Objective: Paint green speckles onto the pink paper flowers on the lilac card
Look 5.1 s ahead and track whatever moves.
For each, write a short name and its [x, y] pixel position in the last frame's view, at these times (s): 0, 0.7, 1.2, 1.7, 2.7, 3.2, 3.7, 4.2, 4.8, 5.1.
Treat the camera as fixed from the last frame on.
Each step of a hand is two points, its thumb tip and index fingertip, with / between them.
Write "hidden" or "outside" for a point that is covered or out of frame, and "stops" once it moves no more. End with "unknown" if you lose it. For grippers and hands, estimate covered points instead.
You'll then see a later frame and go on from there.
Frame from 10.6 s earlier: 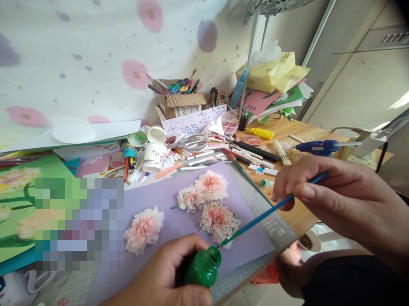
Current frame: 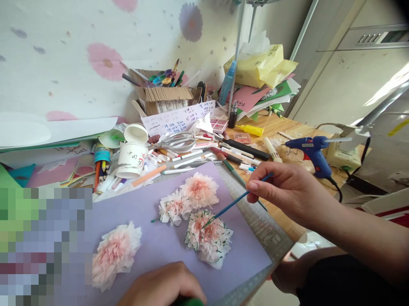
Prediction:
green paint bottle: hidden hidden outside outside outside outside outside outside [184, 304] outside
thin blue paintbrush: [238, 201] [252, 208] [285, 247] [318, 301] [291, 221] [261, 213] [258, 230] [261, 236] [313, 253] [367, 280]
right hand: [236, 187]/[251, 194] [259, 184]/[266, 193] [296, 226]/[301, 231] unknown

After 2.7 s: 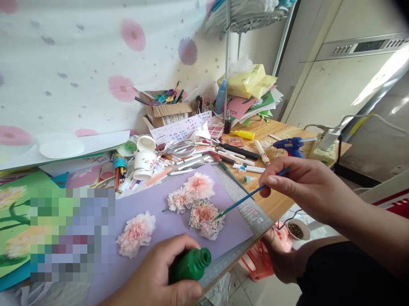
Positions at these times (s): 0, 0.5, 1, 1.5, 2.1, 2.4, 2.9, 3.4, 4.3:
green paint bottle: [190, 265] [190, 265] [190, 264] [190, 264] [188, 256] [187, 266] [176, 281] [181, 279] outside
thin blue paintbrush: [252, 194] [240, 195] [235, 204] [236, 206] [254, 203] [277, 212] [287, 199] [290, 185] [181, 231]
right hand: [257, 181]/[266, 187] [242, 185]/[250, 189] [239, 200]/[244, 204] [235, 199]/[245, 204] [262, 195]/[272, 195] [292, 201]/[299, 203] [311, 187]/[314, 195] [320, 174]/[315, 185] [206, 243]/[212, 251]

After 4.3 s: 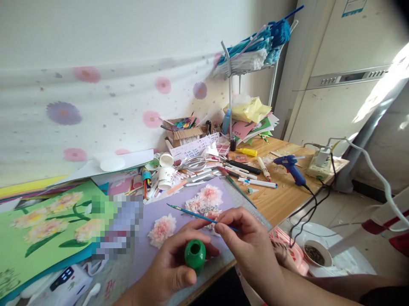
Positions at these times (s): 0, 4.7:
green paint bottle: [195, 255] [187, 230]
thin blue paintbrush: [202, 217] [186, 214]
left hand: [193, 282]/[209, 245] [185, 230]/[198, 220]
right hand: [218, 225]/[221, 230] [216, 245]/[203, 249]

